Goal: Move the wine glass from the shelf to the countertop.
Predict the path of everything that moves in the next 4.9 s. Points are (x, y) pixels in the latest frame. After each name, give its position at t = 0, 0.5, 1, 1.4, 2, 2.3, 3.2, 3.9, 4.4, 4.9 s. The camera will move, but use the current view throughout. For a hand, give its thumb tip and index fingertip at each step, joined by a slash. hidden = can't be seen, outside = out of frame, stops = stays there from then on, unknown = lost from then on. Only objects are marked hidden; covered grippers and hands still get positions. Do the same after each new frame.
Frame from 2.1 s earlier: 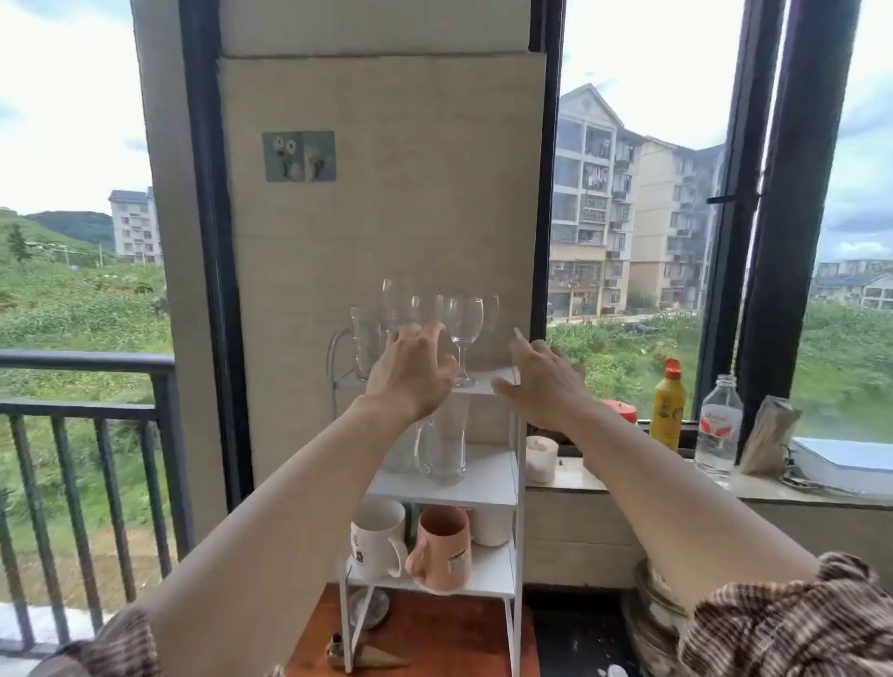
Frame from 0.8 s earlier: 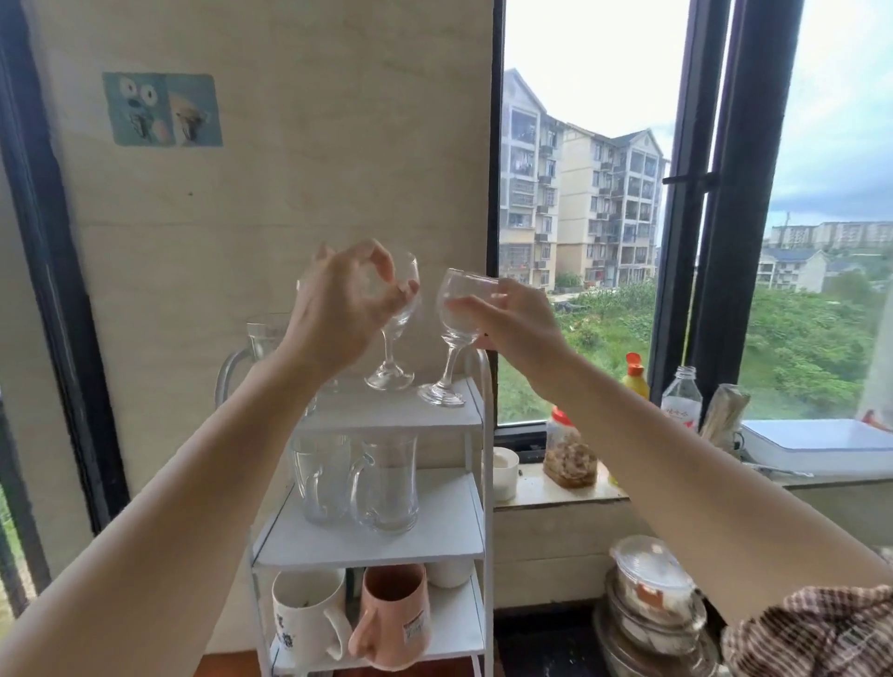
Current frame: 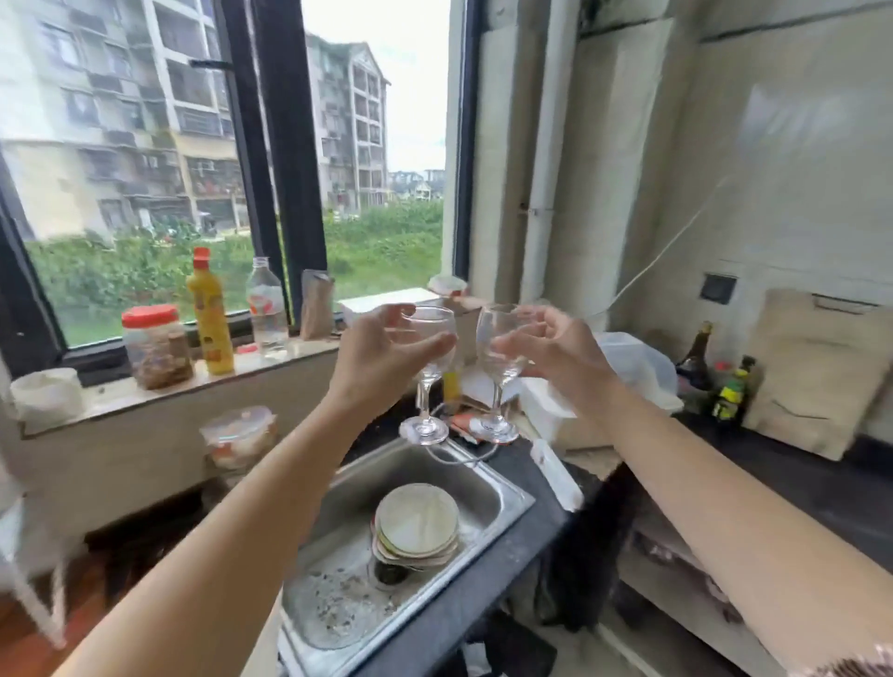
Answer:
small wine glass: (428, 368) (870, 443) outside outside outside outside hidden hidden hidden hidden
small wine glass: (500, 367) outside outside outside outside outside stops
left hand: (458, 344)/(432, 321) outside/(849, 388) outside outside outside outside outside (704, 431)/(677, 420) (426, 471)/(384, 454) (15, 415)/outside
right hand: (488, 345)/(504, 318) outside outside outside outside outside outside (747, 426)/(730, 408) (485, 439)/(465, 404) (121, 393)/(117, 351)

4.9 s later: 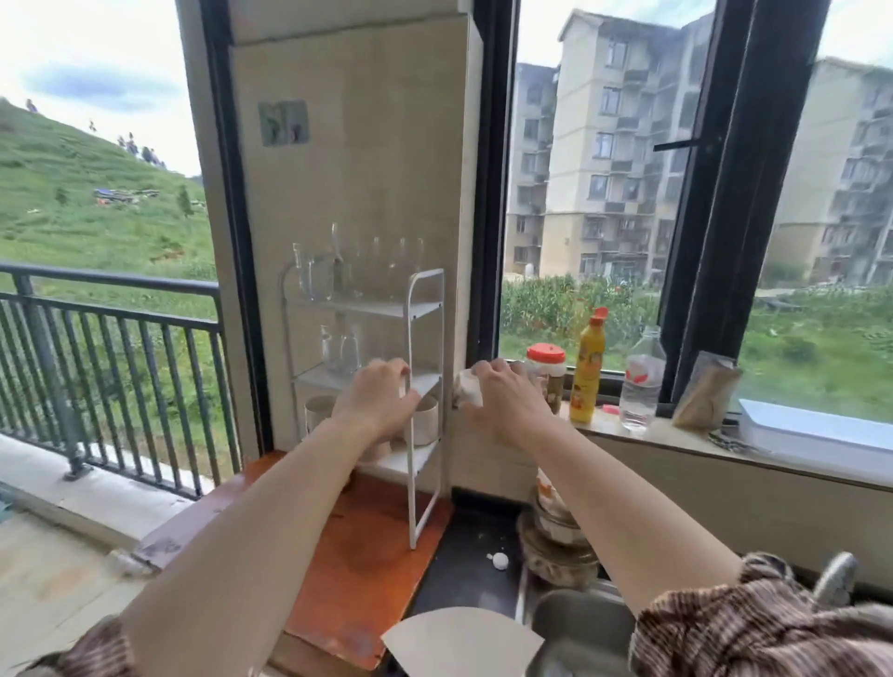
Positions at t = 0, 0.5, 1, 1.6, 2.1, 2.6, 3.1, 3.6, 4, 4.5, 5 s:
small wine glass: hidden (380, 252) (380, 252) (373, 235) (419, 234) (717, 502) hidden hidden hidden hidden hidden
small wine glass: hidden (411, 259) (411, 259) (409, 242) (475, 247) (872, 569) hidden hidden hidden hidden hidden
left hand: (413, 388)/(406, 371) (370, 272)/(367, 253) (387, 257)/(379, 225) (387, 234)/(381, 212) (435, 229)/(429, 197) (770, 505)/(740, 414) unknown
right hand: (462, 400)/(477, 370) (406, 276)/(425, 261) (396, 246)/(421, 240) (394, 228)/(424, 221) (466, 226)/(501, 219) (851, 521)/outside unknown

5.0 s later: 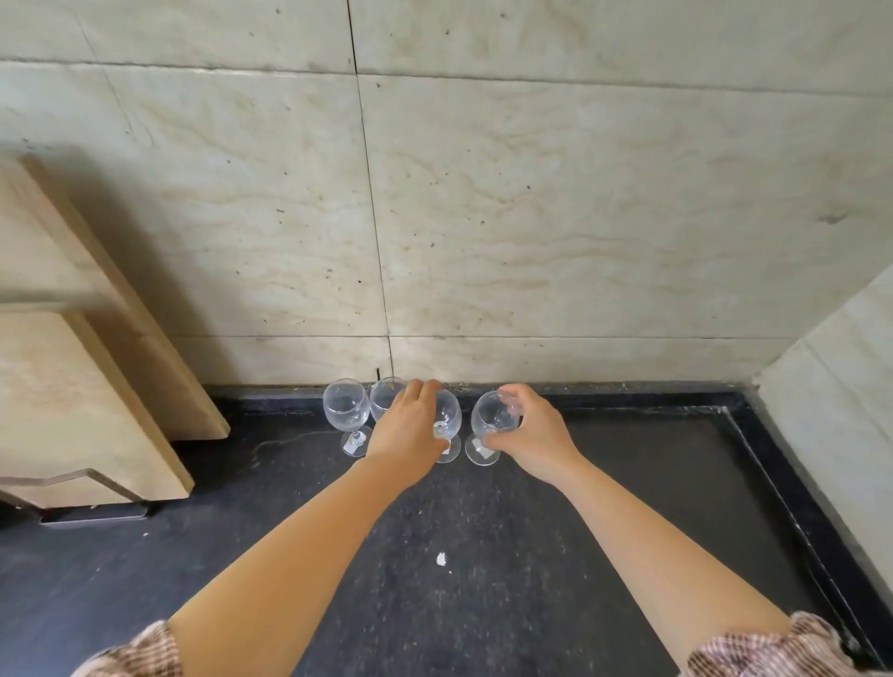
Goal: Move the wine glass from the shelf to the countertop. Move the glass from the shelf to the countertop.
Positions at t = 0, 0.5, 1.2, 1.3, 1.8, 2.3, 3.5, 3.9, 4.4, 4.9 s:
small wine glass: (491, 423) (488, 411) (487, 408) (482, 410) (492, 403) stops
left hand: (440, 435)/(439, 388) (447, 422)/(443, 378) (433, 418)/(430, 350) (413, 409)/(406, 351) outside unknown
right hand: (481, 439)/(493, 394) (478, 418)/(486, 380) (475, 411)/(493, 366) (463, 410)/(478, 364) (68, 598)/(86, 493) unknown

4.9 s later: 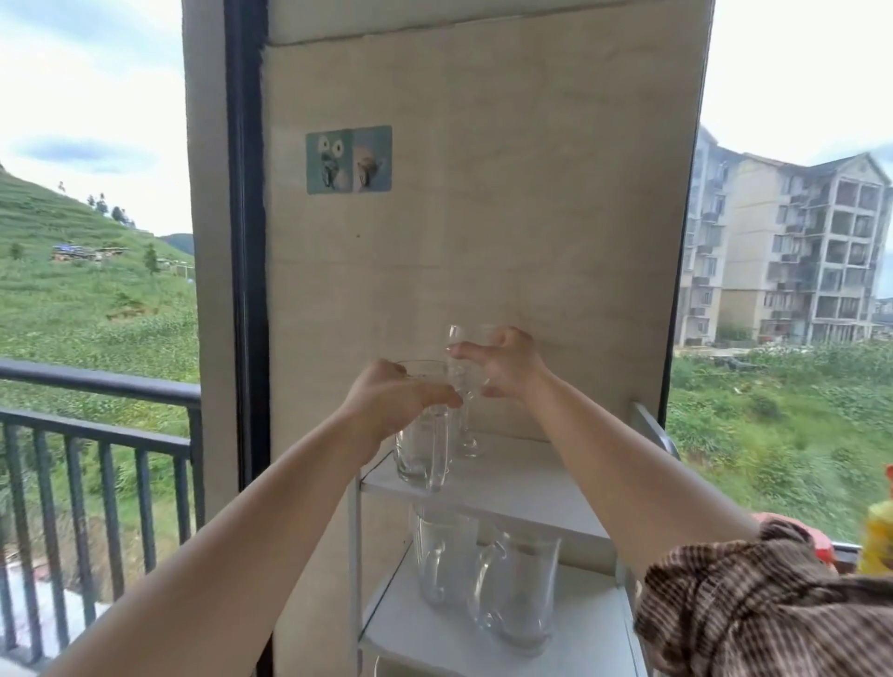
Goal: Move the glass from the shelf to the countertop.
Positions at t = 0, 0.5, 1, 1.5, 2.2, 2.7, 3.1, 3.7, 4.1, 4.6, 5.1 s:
large wine glass: (472, 380) (570, 384) hidden hidden hidden hidden hidden hidden hidden hidden hidden
faceted glass mug: (424, 430) (482, 448) hidden hidden hidden hidden hidden hidden hidden hidden hidden
left hand: (460, 401)/(419, 392) (533, 401)/(462, 358) unknown
right hand: (445, 346)/(474, 344) (557, 335)/(576, 342) unknown

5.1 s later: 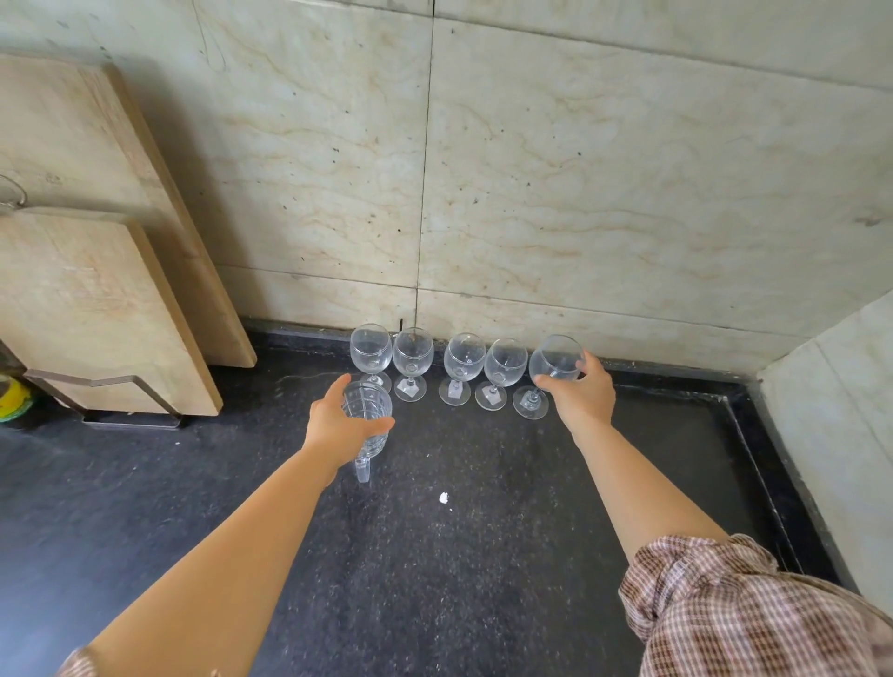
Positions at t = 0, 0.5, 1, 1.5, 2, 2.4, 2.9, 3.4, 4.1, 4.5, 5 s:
left hand: (393, 418)/(346, 373) (334, 420)/(297, 402) outside unknown
right hand: (536, 375)/(576, 350) (456, 410)/(484, 399) outside unknown

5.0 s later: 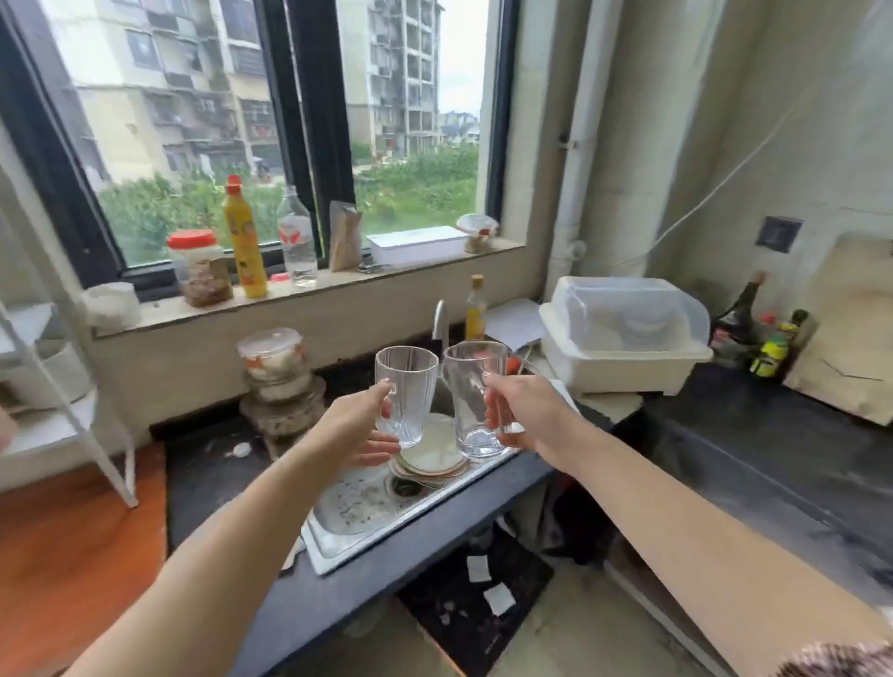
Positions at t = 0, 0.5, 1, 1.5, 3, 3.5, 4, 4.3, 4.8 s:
ribbed glass mug: (406, 395) (749, 425) outside outside outside outside outside outside outside
smooth clear glass mug: (476, 398) (837, 446) outside outside outside outside outside outside hidden
left hand: (388, 378)/(395, 415) (749, 402)/(745, 431) outside outside outside outside outside outside (805, 416)/(777, 413)
right hand: (483, 377)/(487, 404) (850, 425)/(849, 448) outside outside outside outside outside outside (853, 421)/(839, 413)

